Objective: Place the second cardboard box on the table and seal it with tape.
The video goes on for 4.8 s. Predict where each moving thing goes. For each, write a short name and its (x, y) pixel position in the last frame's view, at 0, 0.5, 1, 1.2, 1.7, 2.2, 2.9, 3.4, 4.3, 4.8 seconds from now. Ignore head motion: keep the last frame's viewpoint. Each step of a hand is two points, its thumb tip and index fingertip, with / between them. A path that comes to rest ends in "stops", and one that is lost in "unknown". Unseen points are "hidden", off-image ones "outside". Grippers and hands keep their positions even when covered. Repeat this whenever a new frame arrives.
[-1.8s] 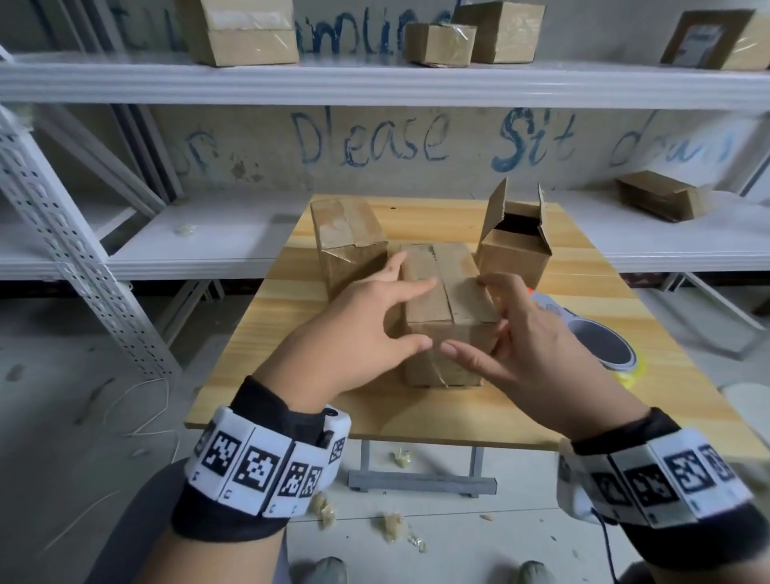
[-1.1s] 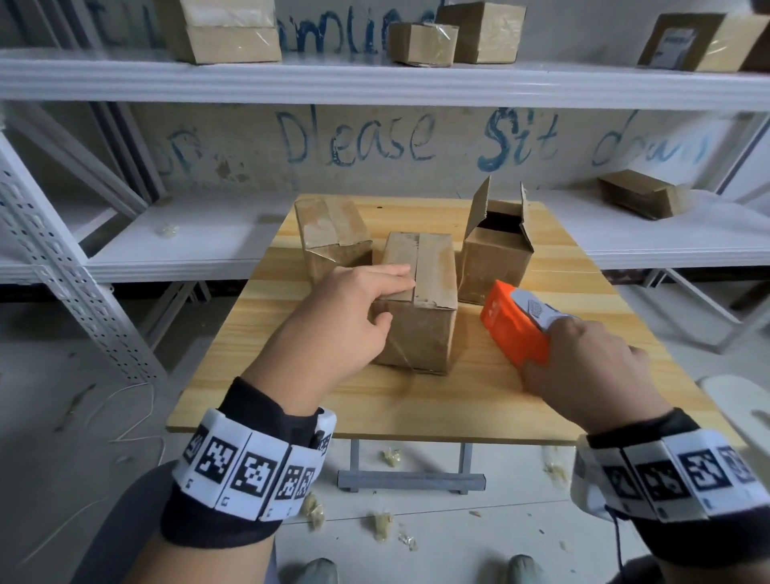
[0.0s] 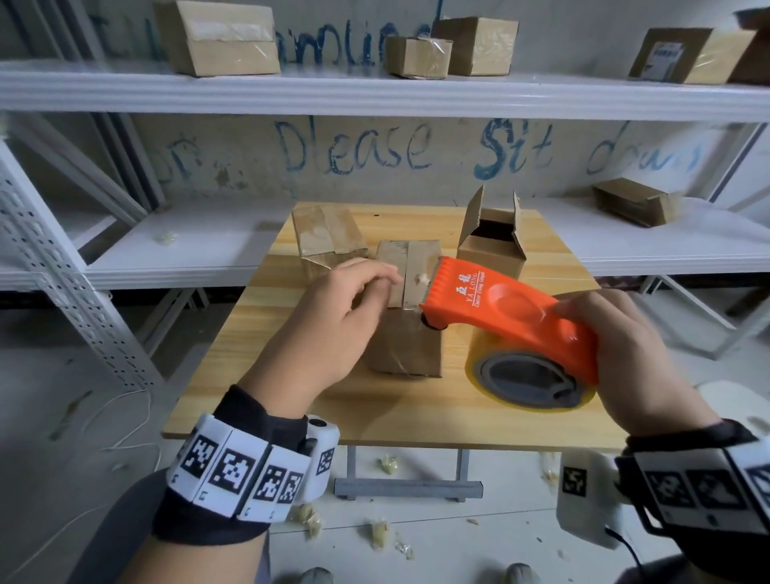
orange tape dispenser: (517, 331) (506, 335) (506, 336) (501, 336) (494, 336) (495, 336) (489, 335) (483, 331) (475, 324) (514, 317)
left hand: (384, 279)/(406, 282) (413, 293)/(411, 297) (334, 275)/(330, 260) (295, 282)/(292, 273) (263, 304)/(251, 293) (267, 318)/(241, 324) (289, 287)/(297, 292) (397, 282)/(419, 301) (381, 302)/(353, 268) (338, 288)/(296, 257)
right hand: (564, 303)/(547, 332) (539, 304)/(549, 338) (547, 308)/(551, 341) (529, 305)/(543, 342) (530, 314)/(539, 353) (530, 316)/(549, 358) (526, 310)/(531, 347) (528, 308)/(515, 316) (508, 293)/(534, 338) (531, 286)/(567, 330)

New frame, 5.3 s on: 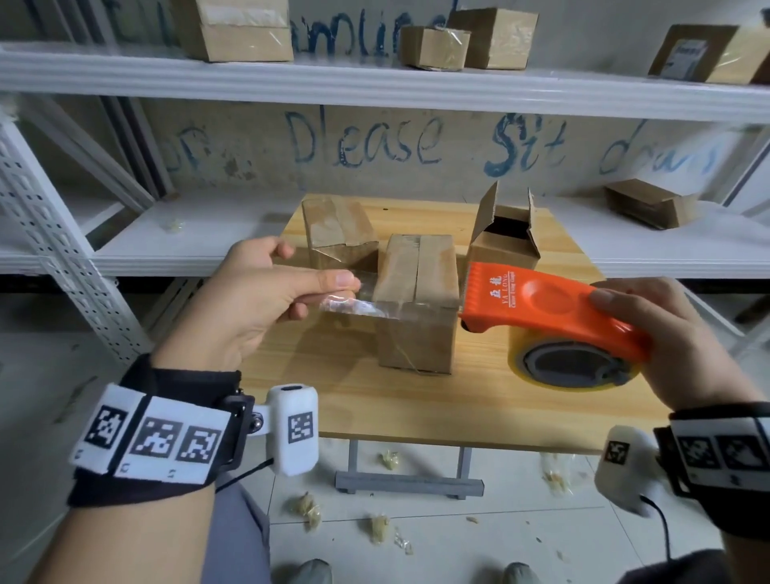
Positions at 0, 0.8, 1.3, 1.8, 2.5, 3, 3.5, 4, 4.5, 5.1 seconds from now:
orange tape dispenser: (557, 323) (581, 327) (567, 342) (550, 347) (530, 354) (572, 366) (589, 377) (531, 364) (530, 345) (516, 340)
cardboard box with loose flaps: (503, 238) (503, 238) (503, 238) (503, 238) (503, 238) (503, 238) (503, 238) (503, 238) (503, 238) (504, 255)
left hand: (348, 273)/(297, 245) (323, 270)/(295, 263) (357, 309)/(340, 302) (371, 322)/(372, 315) (418, 334)/(436, 285) (424, 327)/(429, 290) stops
right hand: (588, 298)/(604, 334) (664, 299)/(613, 289) (587, 296)/(582, 342) (574, 326)/(579, 338) (533, 308)/(571, 359) (569, 333)/(589, 380) (568, 341)/(618, 385) (489, 315)/(502, 337) (481, 301)/(527, 322) (467, 311)/(510, 298)

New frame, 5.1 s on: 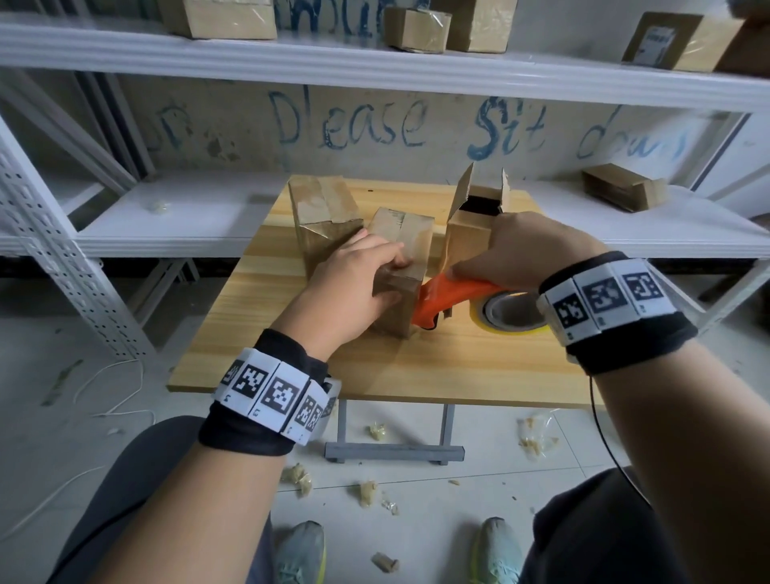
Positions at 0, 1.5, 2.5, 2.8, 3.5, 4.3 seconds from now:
orange tape dispenser: (487, 303) (512, 309) (546, 310) stops
left hand: (400, 293)/(411, 259) (416, 297)/(426, 250) (405, 288)/(417, 220) (392, 271)/(367, 224) (374, 274)/(364, 314) (376, 285)/(382, 240)
right hand: (444, 280)/(483, 268) (511, 317)/(541, 329) (428, 280)/(443, 304) (431, 282)/(440, 305) (442, 282)/(444, 314) (439, 284)/(427, 251)

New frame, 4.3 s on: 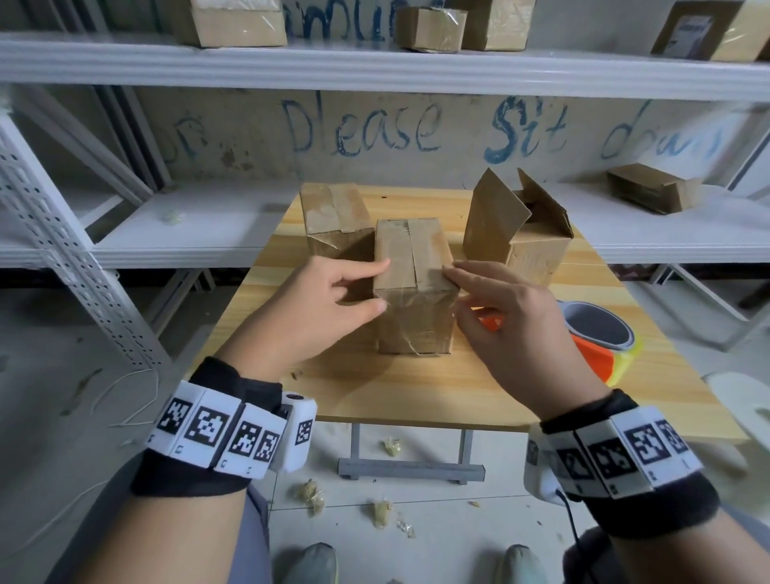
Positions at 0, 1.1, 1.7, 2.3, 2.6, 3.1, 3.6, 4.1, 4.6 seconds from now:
closed cardboard box with centre seam: (415, 287) (423, 291) (422, 290) (422, 291) (424, 289) (422, 291) (426, 288) (419, 287) (419, 303)
left hand: (388, 301)/(395, 252) (401, 306)/(403, 252) (399, 303)/(400, 249) (397, 334)/(400, 271) (391, 320)/(403, 272) (401, 287)/(404, 254) (402, 302)/(409, 247) (419, 323)/(403, 236) (391, 310)/(404, 244)
right hand: (457, 299)/(443, 263) (460, 310)/(454, 293) (462, 298)/(456, 290) (461, 314)/(456, 301) (463, 296)/(458, 294) (461, 286)/(460, 307) (457, 311)/(454, 283) (452, 329)/(451, 261) (481, 294)/(474, 274)

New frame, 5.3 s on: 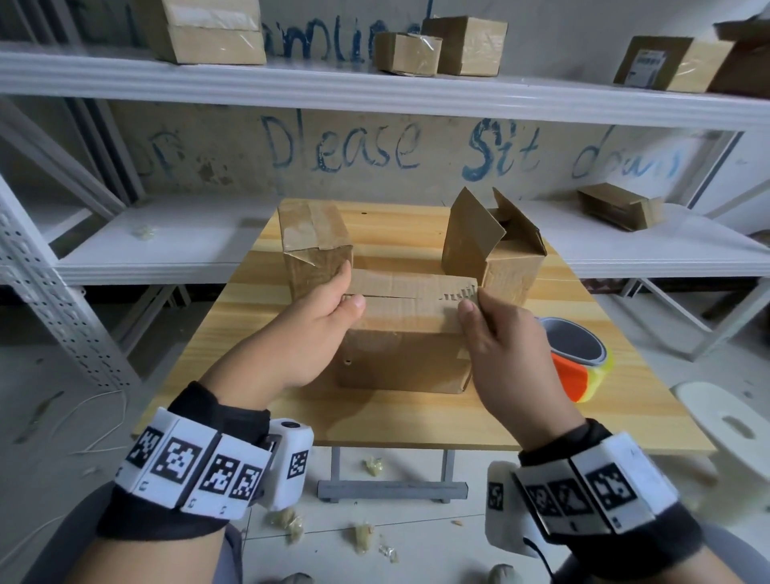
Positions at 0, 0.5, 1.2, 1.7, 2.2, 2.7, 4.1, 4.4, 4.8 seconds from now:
closed cardboard box with centre seam: (407, 331) (406, 332) (403, 334) (404, 331) (402, 332) (395, 327) (388, 296) (397, 299) (405, 294)
left hand: (360, 289)/(346, 251) (349, 288)/(344, 257) (366, 284)/(339, 273) (364, 287)/(336, 281) (362, 290)/(333, 280) (359, 292)/(331, 259) (403, 350)/(340, 278) (383, 353)/(367, 310) (308, 298)/(306, 273)
right hand: (465, 299)/(464, 333) (465, 296)/(448, 304) (456, 299)/(472, 290) (451, 302)/(439, 326) (449, 305)/(446, 337) (442, 294)/(431, 329) (400, 341)/(403, 360) (424, 325)/(434, 252) (431, 331)/(410, 265)

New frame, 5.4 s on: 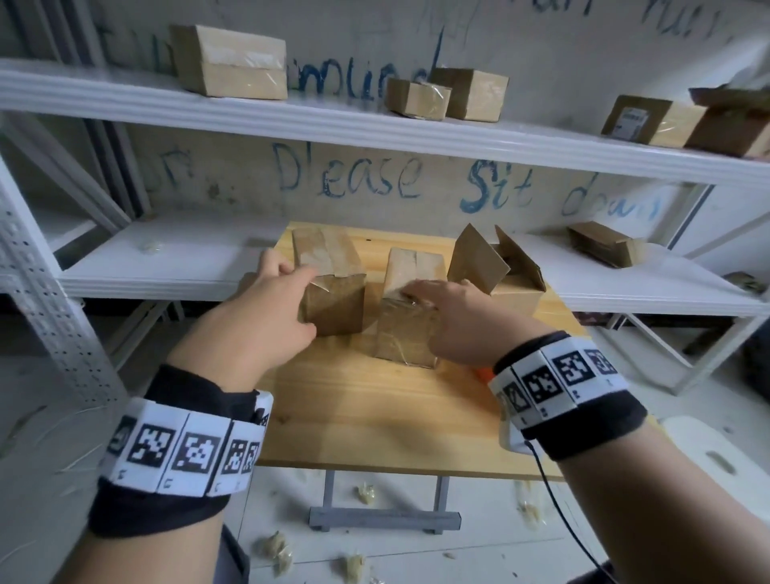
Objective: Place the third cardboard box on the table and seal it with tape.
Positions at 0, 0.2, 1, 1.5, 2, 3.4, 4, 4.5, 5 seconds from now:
closed cardboard box with centre seam: (409, 306) (404, 298) (400, 265) stops
cardboard box with loose flaps: (496, 275) (496, 275) (496, 275) (496, 286) (495, 286) (420, 340) (413, 358) stops
taped cardboard box: (330, 278) (328, 277) (332, 263) stops
left hand: (312, 323)/(318, 269) (308, 319)/(327, 251) (318, 312)/(326, 275) (331, 293)/(341, 273) (334, 307)/(344, 293) (391, 329)/(372, 253) (385, 322)/(398, 289) (381, 316)/(397, 301) (381, 318)/(400, 305)
right hand: (440, 335)/(399, 290) (424, 318)/(399, 284) (409, 316)/(394, 232) (508, 272)/(529, 260) (488, 275)/(493, 293) (484, 322)/(483, 337) (472, 343)/(462, 294) (457, 343)/(448, 298) (506, 334)/(485, 310)

